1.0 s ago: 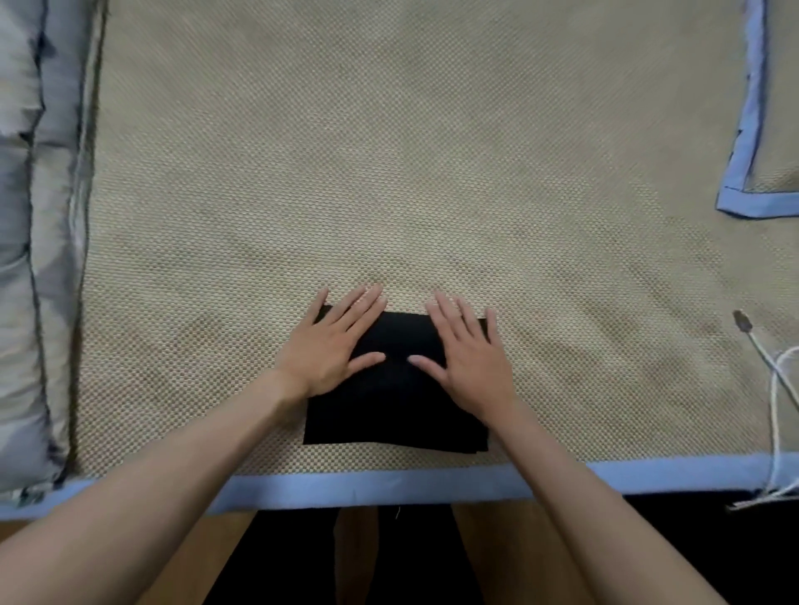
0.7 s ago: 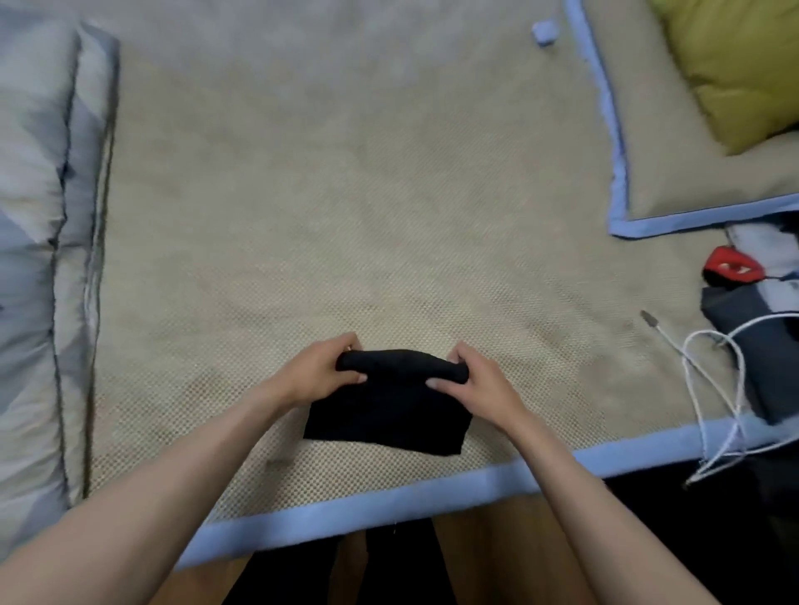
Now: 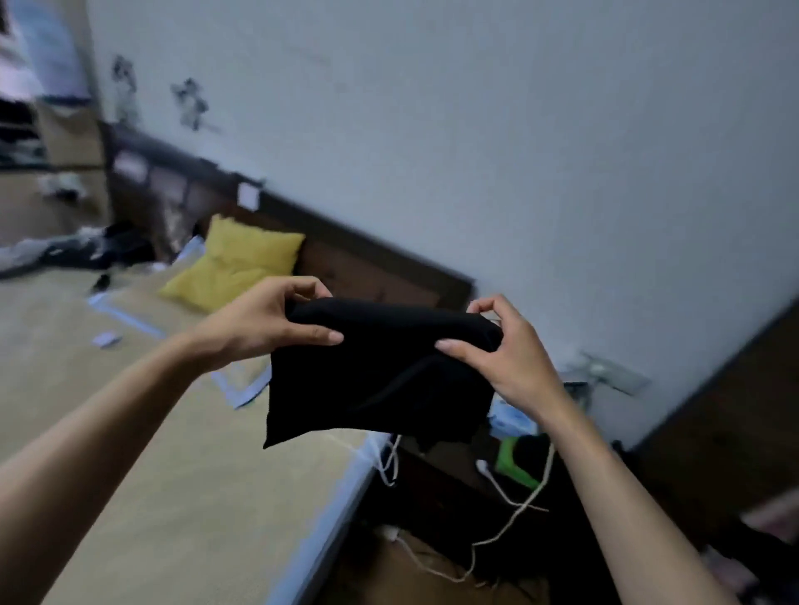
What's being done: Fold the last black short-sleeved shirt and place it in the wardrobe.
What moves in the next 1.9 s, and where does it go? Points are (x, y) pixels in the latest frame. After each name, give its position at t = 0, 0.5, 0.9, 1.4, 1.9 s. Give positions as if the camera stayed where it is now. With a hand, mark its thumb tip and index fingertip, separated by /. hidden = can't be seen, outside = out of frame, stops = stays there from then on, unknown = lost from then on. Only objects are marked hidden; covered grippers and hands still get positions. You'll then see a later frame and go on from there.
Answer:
folded black short-sleeved shirt: (381, 371) outside hidden hidden hidden
left hand: (341, 341)/(327, 323) outside unknown
right hand: (437, 346)/(468, 322) outside unknown

